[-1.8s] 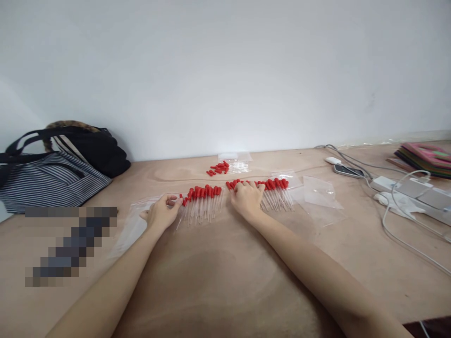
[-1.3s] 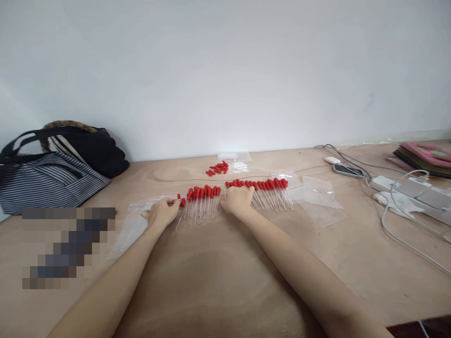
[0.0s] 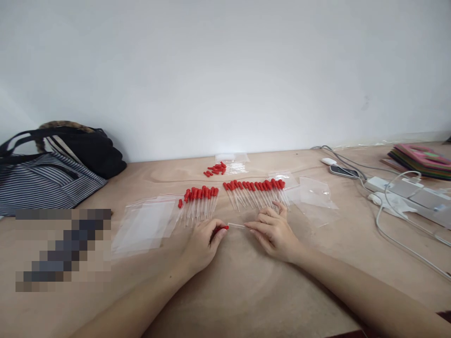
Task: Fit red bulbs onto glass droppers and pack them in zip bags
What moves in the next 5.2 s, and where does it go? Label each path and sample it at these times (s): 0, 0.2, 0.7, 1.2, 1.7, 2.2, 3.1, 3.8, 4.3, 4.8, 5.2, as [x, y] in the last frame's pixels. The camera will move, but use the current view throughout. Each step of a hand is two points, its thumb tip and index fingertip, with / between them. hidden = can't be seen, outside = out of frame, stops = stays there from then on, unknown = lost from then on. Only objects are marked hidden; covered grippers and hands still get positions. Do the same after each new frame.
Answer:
red rubber bulb: [223, 228] [222, 226] [223, 230] [227, 236] [227, 236] [220, 240] [230, 181] hidden hidden hidden hidden
clear glass dropper tube: [237, 225] [235, 228] [235, 233] [238, 236] [237, 235] [238, 236] [235, 191] hidden hidden hidden hidden
red rubber bulb: [180, 204] [180, 204] [180, 204] [180, 204] [180, 204] [180, 204] [180, 204] [180, 203] [179, 202] [177, 198] [227, 233]
clear glass dropper tube: hidden hidden hidden hidden hidden hidden hidden hidden hidden [220, 198] [249, 229]
left hand: [225, 229]/[226, 232] [224, 228]/[225, 230] [224, 230]/[228, 232] [227, 234]/[230, 239] [229, 235]/[228, 238] [230, 238]/[231, 240] [177, 203]/[174, 203] [179, 202]/[178, 201] [175, 205]/[182, 201] [181, 199]/[178, 192] [226, 237]/[230, 232]
right hand: [254, 229]/[245, 228] [251, 235]/[243, 232] [251, 242]/[243, 240] [255, 237]/[245, 238] [248, 236]/[243, 236] [249, 236]/[244, 238] [237, 193]/[237, 199] [223, 196]/[225, 199] [227, 204]/[229, 204] [227, 201]/[227, 205] [261, 227]/[264, 229]

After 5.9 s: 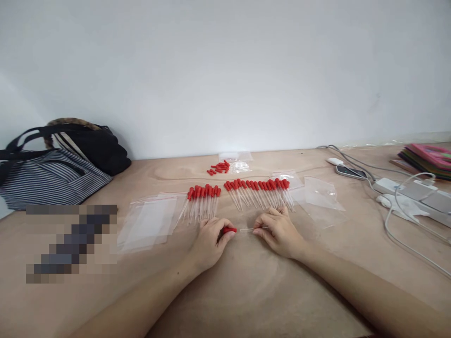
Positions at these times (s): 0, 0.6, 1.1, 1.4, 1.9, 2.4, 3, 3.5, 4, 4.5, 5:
red rubber bulb: [230, 230] [228, 229] [227, 232] [228, 239] [227, 243] [227, 231] [229, 236] [228, 235] [226, 235] [226, 236] [239, 221]
clear glass dropper tube: [247, 230] [241, 231] [241, 235] [242, 240] [242, 242] [246, 233] [245, 235] [243, 235] [242, 235] [242, 235] [252, 221]
left hand: [233, 232]/[234, 233] [231, 229]/[233, 229] [232, 233]/[234, 235] [234, 239]/[237, 242] [237, 243]/[239, 244] [230, 233]/[232, 233] [236, 238]/[236, 238] [236, 237]/[236, 236] [238, 240]/[233, 235] [236, 238]/[235, 238] [233, 239]/[228, 217]
right hand: [256, 228]/[259, 232] [249, 236]/[249, 239] [250, 239]/[249, 242] [251, 241]/[251, 244] [248, 239]/[247, 243] [251, 236]/[250, 232] [254, 236]/[249, 236] [251, 237]/[246, 236] [250, 236]/[246, 235] [250, 238]/[246, 238] [259, 220]/[255, 221]

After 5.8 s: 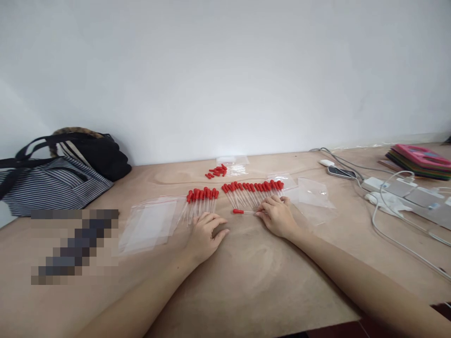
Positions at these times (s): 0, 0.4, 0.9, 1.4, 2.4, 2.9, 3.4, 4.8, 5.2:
red rubber bulb: [238, 212] [223, 194] stops
clear glass dropper tube: [252, 213] [230, 209] [224, 206] stops
clear zip bag: [314, 193] [314, 193] [319, 198] [323, 202] [214, 241] [215, 241] [218, 243] [217, 239] [217, 239]
left hand: [225, 229]/[227, 224] [233, 203]/[231, 205] [225, 201]/[224, 202] [221, 200]/[222, 200] [234, 249]/[232, 225] [238, 263]/[233, 222] [236, 258]/[235, 223] [235, 254]/[234, 219] [235, 253]/[235, 219]
right hand: [258, 212]/[259, 214] [236, 214]/[237, 218] unknown

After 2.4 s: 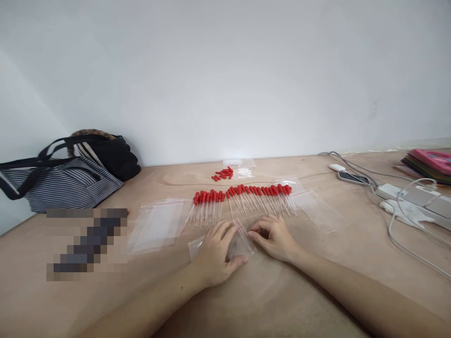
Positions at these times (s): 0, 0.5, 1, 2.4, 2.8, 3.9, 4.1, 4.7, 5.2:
bunch of red-bulb droppers: hidden hidden [284, 197] [284, 197] [284, 196] [260, 216] [256, 221] stops
left hand: [242, 254]/[239, 228] [245, 268]/[240, 225] [243, 262]/[243, 227] [242, 259]/[241, 223] [242, 258]/[242, 222] [243, 258]/[240, 222] [241, 248]/[242, 224] [239, 243]/[245, 229] [238, 243]/[245, 230]
right hand: [250, 233]/[253, 237] [250, 242]/[244, 244] [246, 244]/[248, 250] [281, 199]/[290, 192] [282, 198]/[286, 197] [246, 220]/[252, 221] [241, 233]/[245, 229] [243, 228]/[251, 226] [260, 211]/[259, 218]

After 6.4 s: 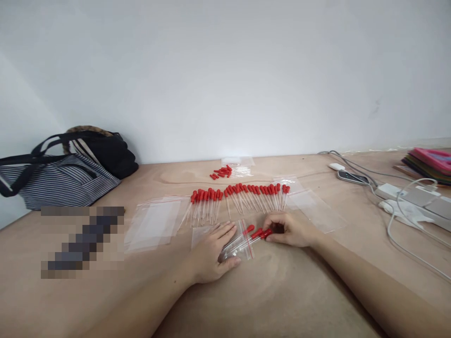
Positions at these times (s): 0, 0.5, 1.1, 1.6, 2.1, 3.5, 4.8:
bunch of red-bulb droppers: [248, 238] [241, 239] [236, 239] stops
small bunch of red-bulb droppers: [285, 195] [285, 195] [285, 195] [285, 195] [286, 194] [264, 217] [260, 232]
left hand: [239, 261]/[240, 228] [238, 257]/[241, 228] [238, 257]/[239, 227] [238, 258]/[240, 227] [235, 253]/[238, 228] stops
right hand: [267, 240]/[263, 235] [254, 240]/[248, 225] [250, 241]/[249, 235] [242, 237]/[246, 238] [286, 197]/[292, 194] [257, 225]/[259, 221] [249, 242]/[254, 235]

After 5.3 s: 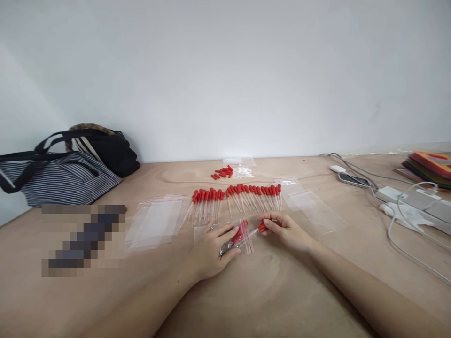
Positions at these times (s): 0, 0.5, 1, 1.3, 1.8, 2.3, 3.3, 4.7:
small bunch of red-bulb droppers: [258, 230] [250, 240] [249, 241] [246, 245] [240, 248] stops
right hand: [262, 221]/[260, 219] [256, 236]/[255, 235] [260, 244]/[255, 240] [256, 252]/[253, 243] [250, 235]/[250, 234] [245, 228]/[246, 228] [249, 229]/[253, 226] [249, 240]/[251, 242]

